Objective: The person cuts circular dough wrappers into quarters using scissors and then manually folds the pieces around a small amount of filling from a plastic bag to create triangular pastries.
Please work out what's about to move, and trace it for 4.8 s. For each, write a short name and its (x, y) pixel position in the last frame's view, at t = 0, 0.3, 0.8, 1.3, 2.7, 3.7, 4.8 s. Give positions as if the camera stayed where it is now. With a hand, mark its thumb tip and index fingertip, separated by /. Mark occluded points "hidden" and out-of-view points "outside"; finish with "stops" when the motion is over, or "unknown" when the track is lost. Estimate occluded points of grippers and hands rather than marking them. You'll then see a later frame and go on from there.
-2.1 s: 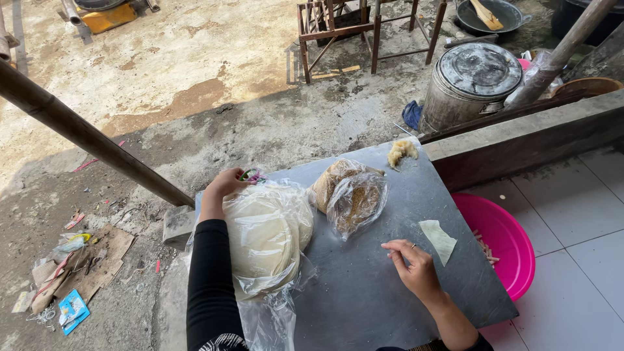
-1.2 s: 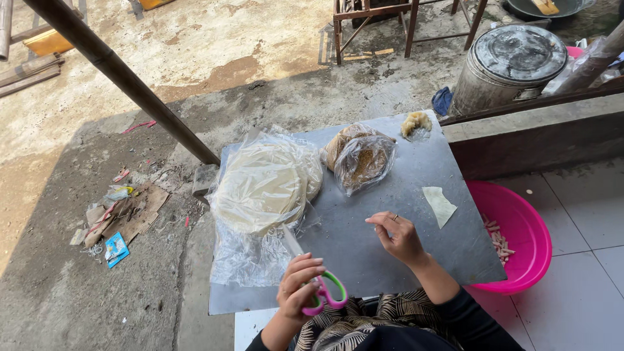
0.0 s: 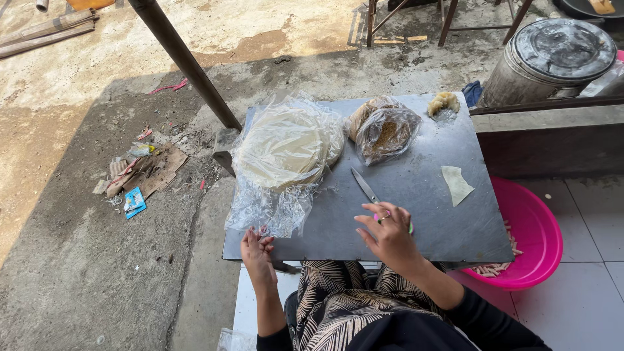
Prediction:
pink and green scissors: (378, 205) (389, 231) stops
clear plastic bag of round dough wrappers: (285, 154) (288, 155) (289, 149) (291, 153) (302, 161) (293, 161) (293, 161)
stack of dough wrappers: hidden hidden hidden hidden (275, 270) (328, 228) (415, 246)
left hand: (251, 233)/(256, 227) (264, 213)/(267, 206) (286, 189)/(281, 182) (276, 188)/(277, 179) (259, 266)/(237, 268) (327, 207)/(332, 194) (375, 225)/(386, 222)
right hand: (357, 233)/(358, 219) (284, 222)/(277, 198) (299, 179)/(292, 171) (303, 180)/(300, 175) (335, 107)/(339, 109) (357, 226)/(344, 210) (425, 212)/(420, 207)

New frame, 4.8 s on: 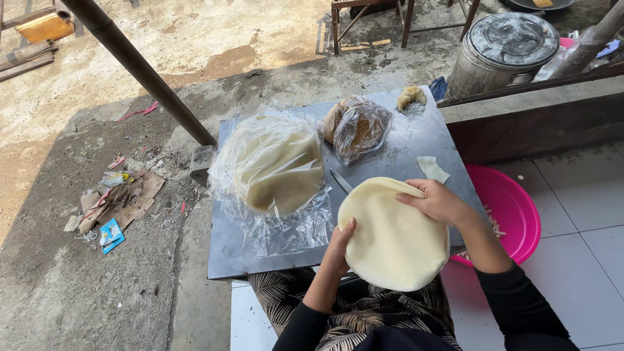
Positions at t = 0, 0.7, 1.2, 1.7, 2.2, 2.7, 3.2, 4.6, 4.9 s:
pink and green scissors: (343, 183) (343, 183) (343, 183) (343, 183) (343, 183) (343, 183) (343, 183) (432, 238) (416, 230)
stack of dough wrappers: (394, 234) (381, 184) (354, 214) (353, 194) (352, 194) (352, 195) (356, 205) (338, 85) (333, 87)
left hand: (354, 218)/(365, 214) (338, 199)/(343, 183) (329, 251)/(339, 238) (328, 190)/(319, 189) (332, 195)/(319, 186) (337, 198)/(326, 190) (361, 230)/(358, 201) (294, 76)/(320, 62) (292, 80)/(317, 65)
right hand: (399, 200)/(395, 196) (421, 176)/(418, 160) (395, 234)/(387, 226) (376, 182)/(377, 178) (375, 189)/(381, 180) (374, 189)/(379, 180) (369, 201)/(361, 182) (504, 282)/(407, 265) (472, 283)/(394, 259)

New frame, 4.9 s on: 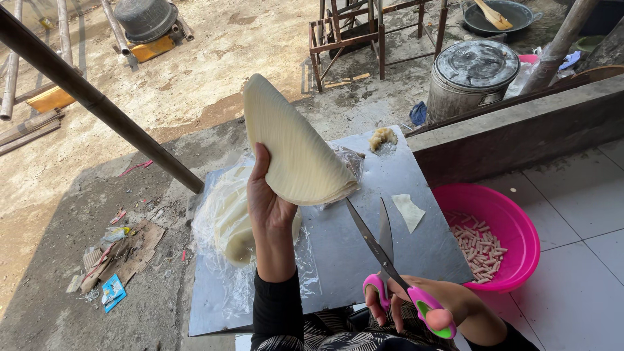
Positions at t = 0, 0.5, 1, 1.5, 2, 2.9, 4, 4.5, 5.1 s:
pink and green scissors: (393, 275) (393, 267) (388, 269) (383, 273) (376, 283) (370, 283) (365, 279) (367, 284) (377, 276)
stack of dough wrappers: (294, 148) (300, 161) (293, 175) (279, 186) (298, 204) (301, 215) (309, 227) (317, 232) (327, 227)
left hand: (255, 147)/(276, 131) (255, 163)/(283, 144) (249, 178)/(277, 158) (236, 186)/(262, 165) (255, 200)/(275, 179) (265, 213)/(280, 193) (274, 224)/(283, 202) (285, 229)/(294, 207) (297, 225)/(308, 216)
right hand: (442, 335)/(373, 308) (423, 298)/(368, 289) (410, 293)/(378, 300) (422, 301)/(394, 300) (404, 300)/(374, 307) (375, 269)/(359, 301) (369, 268)/(355, 300) (365, 270)/(348, 303) (374, 290)/(362, 291)

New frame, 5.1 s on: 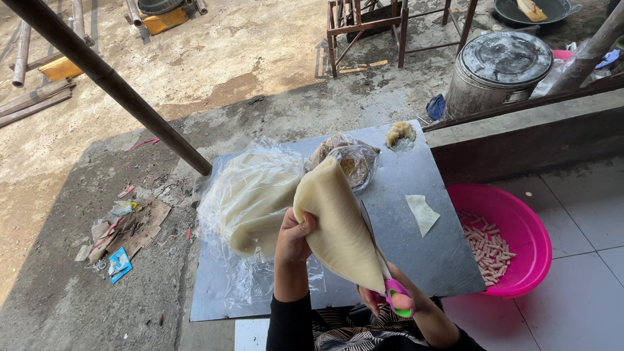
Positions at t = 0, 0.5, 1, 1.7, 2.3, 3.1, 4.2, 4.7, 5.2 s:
pink and green scissors: (387, 277) (394, 280) (385, 266) (431, 240) (421, 247) (380, 235) (363, 191) (371, 188) (375, 181)
stack of dough wrappers: (338, 222) (349, 233) (350, 244) (399, 233) (391, 238) (341, 232) (340, 220) (348, 221) (354, 213)
left hand: (307, 218)/(320, 210) (322, 226)/(335, 222) (327, 233)/(335, 236) (384, 223)/(387, 229) (367, 226)/(371, 235) (315, 232)/(328, 229) (303, 228)/(329, 212) (346, 247)/(345, 222) (330, 231)/(336, 220)
right hand: (383, 290)/(369, 290) (389, 274)/(351, 265) (408, 271)/(366, 261) (437, 250)/(393, 240) (435, 264)/(395, 247) (364, 260)/(361, 242) (349, 221)/(348, 205) (361, 219)/(354, 214) (368, 203)/(354, 208)

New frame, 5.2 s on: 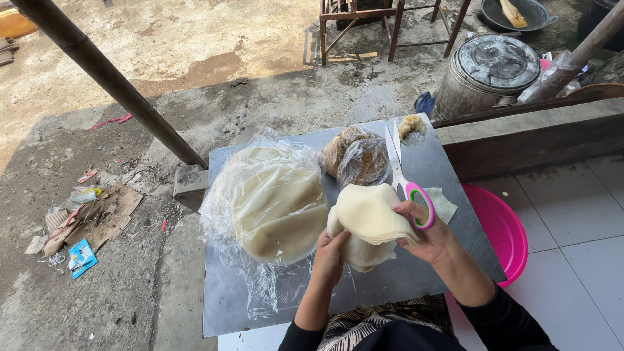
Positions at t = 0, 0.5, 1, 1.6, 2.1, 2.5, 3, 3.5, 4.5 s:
pink and green scissors: (403, 182) (436, 173) (467, 162) (461, 144) (396, 252) (402, 260) (439, 237) (442, 217) (470, 203)
stack of dough wrappers: (375, 214) (402, 204) (429, 196) (436, 182) (388, 216) (388, 216) (401, 225) stops
half-round stack of dough wrappers: (361, 251) (362, 244) (352, 261) (307, 288) (282, 289) (270, 283) stops
left hand: (346, 229)/(351, 218) (348, 233)/(353, 225) (341, 257)/(347, 248) (297, 280)/(301, 267) (269, 274)/(261, 258) (348, 239)/(347, 226) (378, 230)/(385, 211) (373, 234)/(382, 217) (373, 240)/(382, 229)
right hand: (396, 205)/(378, 209) (432, 192)/(419, 193) (459, 181)/(450, 188) (451, 174)/(440, 164) (415, 245)/(406, 236) (419, 260)/(416, 241) (455, 255)/(454, 228) (462, 230)/(453, 204) (485, 214)/(484, 193)

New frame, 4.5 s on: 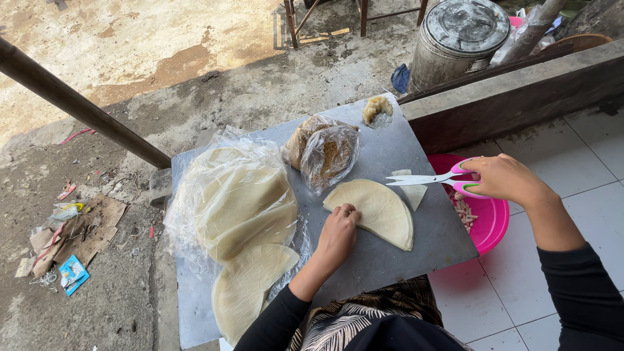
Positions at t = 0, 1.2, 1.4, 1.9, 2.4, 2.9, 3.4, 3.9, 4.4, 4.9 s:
pink and green scissors: (444, 179) (391, 179) (393, 195) (412, 202) (396, 203) (403, 180) (372, 175) (429, 269) (397, 275) (397, 277)
stack of dough wrappers: (375, 209) (368, 207) (368, 206) (381, 210) (371, 214) (375, 223) (364, 225) (355, 233) stops
left hand: (349, 227)/(358, 215) (358, 239)/(357, 211) (359, 239)/(359, 209) (366, 198)/(366, 175) (365, 199)/(364, 187) (364, 217)/(360, 202) (350, 227)/(354, 217) (343, 224)/(344, 219) (350, 229)/(346, 217) (352, 231)/(346, 218)
right hand: (459, 189)/(458, 168) (384, 195)/(383, 196) (386, 207)/(386, 210) (403, 219)/(420, 214) (399, 225)/(413, 211) (404, 210)/(407, 191) (377, 204)/(374, 188) (448, 262)/(429, 302) (404, 272)/(396, 303) (404, 278)/(410, 303)

